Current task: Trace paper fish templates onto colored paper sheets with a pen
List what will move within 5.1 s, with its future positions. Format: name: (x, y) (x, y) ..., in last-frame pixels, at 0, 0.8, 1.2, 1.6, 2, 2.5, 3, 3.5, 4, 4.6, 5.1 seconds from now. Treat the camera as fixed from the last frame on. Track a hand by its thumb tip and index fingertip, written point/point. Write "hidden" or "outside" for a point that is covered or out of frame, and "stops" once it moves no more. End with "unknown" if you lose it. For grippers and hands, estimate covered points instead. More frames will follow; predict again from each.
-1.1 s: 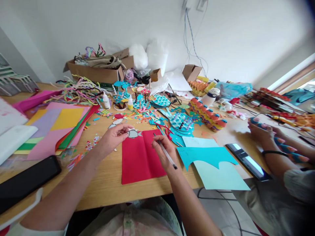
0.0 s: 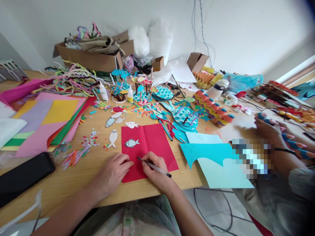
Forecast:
pen with black ends: (155, 168) (154, 169) (154, 169) (154, 168) (155, 168) (169, 163) (164, 159) (142, 148) (144, 148) (149, 142) (153, 141)
pale blue paper fish template: (131, 143) (131, 143) (131, 143) (131, 143) (131, 143) (131, 143) (131, 143) (132, 144) (132, 144) (125, 115) (128, 116)
left hand: (128, 166)/(134, 164) (128, 167)/(136, 161) (128, 167)/(136, 161) (128, 167)/(136, 161) (128, 167)/(137, 162) (123, 162)/(127, 160) (121, 144)/(119, 149) (129, 146)/(130, 144) (129, 146)/(132, 144) (121, 117)/(125, 113) (116, 120)/(120, 120)
right hand: (145, 162)/(142, 162) (145, 165)/(141, 165) (144, 164)/(141, 165) (145, 163)/(142, 164) (145, 163)/(142, 163) (157, 153)/(156, 154) (153, 149)/(149, 147) (140, 145)/(135, 138) (140, 145)/(136, 142) (147, 137)/(143, 133) (150, 134)/(146, 131)

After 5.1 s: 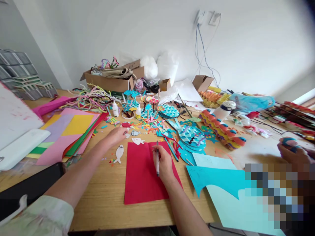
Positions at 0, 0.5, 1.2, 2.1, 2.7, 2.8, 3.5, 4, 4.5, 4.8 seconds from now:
red paper sheet: (152, 170) (152, 170) (152, 170) (152, 170) (150, 171) (150, 171) (149, 177) (140, 183) (139, 184) (151, 178)
pen with black ends: (157, 160) (157, 160) (157, 160) (164, 163) (173, 183) (173, 183) (175, 186) (185, 201) (181, 202) (196, 198)
left hand: (124, 136)/(128, 135) (116, 133)/(117, 134) (115, 134)/(116, 136) (117, 173)/(118, 161) (121, 177)/(124, 166) (121, 176)/(123, 165) (139, 178)/(141, 173) (128, 179)/(134, 169) (127, 184)/(137, 172) (133, 177)/(137, 167)
right hand: (155, 153)/(151, 149) (155, 152)/(152, 149) (155, 153)/(151, 150) (162, 156)/(157, 151) (172, 177)/(169, 168) (172, 177)/(169, 168) (173, 179)/(171, 171) (173, 187)/(172, 180) (171, 191)/(168, 182) (179, 180)/(183, 175)

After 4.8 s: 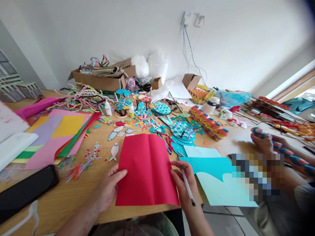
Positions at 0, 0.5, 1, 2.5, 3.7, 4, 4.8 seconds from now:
pen with black ends: (187, 183) (173, 171) (152, 188) (144, 186) stops
left hand: (129, 170)/(132, 162) (116, 179)/(122, 178) (118, 186)/(130, 182) (118, 186)/(129, 183) stops
right hand: (172, 169)/(175, 165) (170, 163)/(166, 158) (140, 179)/(137, 178) (135, 178)/(131, 179) (138, 182)/(134, 184) (137, 182)/(134, 184) (136, 180)/(132, 181)

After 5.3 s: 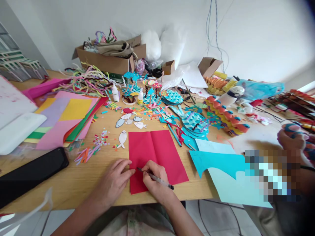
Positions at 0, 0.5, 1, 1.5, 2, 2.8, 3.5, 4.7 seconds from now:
right hand: (147, 172)/(143, 174) (143, 169)/(139, 168) (146, 173)/(143, 173) (144, 169)/(141, 168) (145, 171)/(141, 171) stops

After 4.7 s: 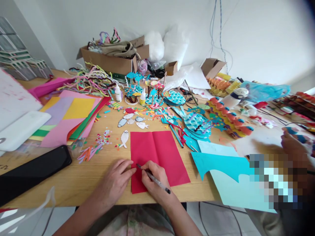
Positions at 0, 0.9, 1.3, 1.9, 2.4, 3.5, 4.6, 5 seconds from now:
pen with black ends: (155, 180) (155, 180) (155, 180) (155, 180) (155, 180) (191, 179) (186, 180) (186, 180)
left hand: (128, 172)/(137, 170) (128, 173)/(137, 170) (127, 172)/(137, 169) (127, 172)/(137, 170) (127, 173)/(137, 170) (113, 177)/(117, 166) (124, 181)/(128, 166) (138, 159)/(138, 149)
right hand: (145, 171)/(141, 171) (145, 171)/(141, 171) (146, 171)/(141, 171) (145, 171)/(141, 171) (145, 171)/(141, 172) (183, 170)/(183, 162) (180, 171)/(180, 164) (181, 172)/(181, 164)

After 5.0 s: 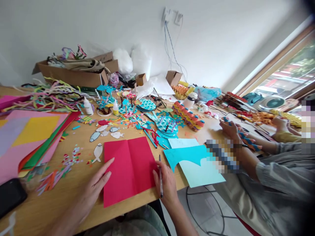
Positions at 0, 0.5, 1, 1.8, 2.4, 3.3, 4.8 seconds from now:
red paper sheet: (131, 169) (127, 175) (155, 174) (194, 167) (187, 159) stops
pen with black ends: (160, 177) (165, 178) (197, 190) (221, 167) (209, 165) (119, 157) (124, 155)
lavender paper sheet: (11, 132) (11, 132) (11, 132) (11, 132) (11, 132) (11, 132) outside
left hand: (110, 170)/(113, 159) (105, 181)/(113, 165) unknown
right hand: (156, 171)/(155, 164) (158, 170)/(155, 164) (182, 177)/(181, 169) (214, 162)/(215, 159) (198, 154)/(197, 150) (117, 152)/(110, 149) (122, 150)/(116, 149)

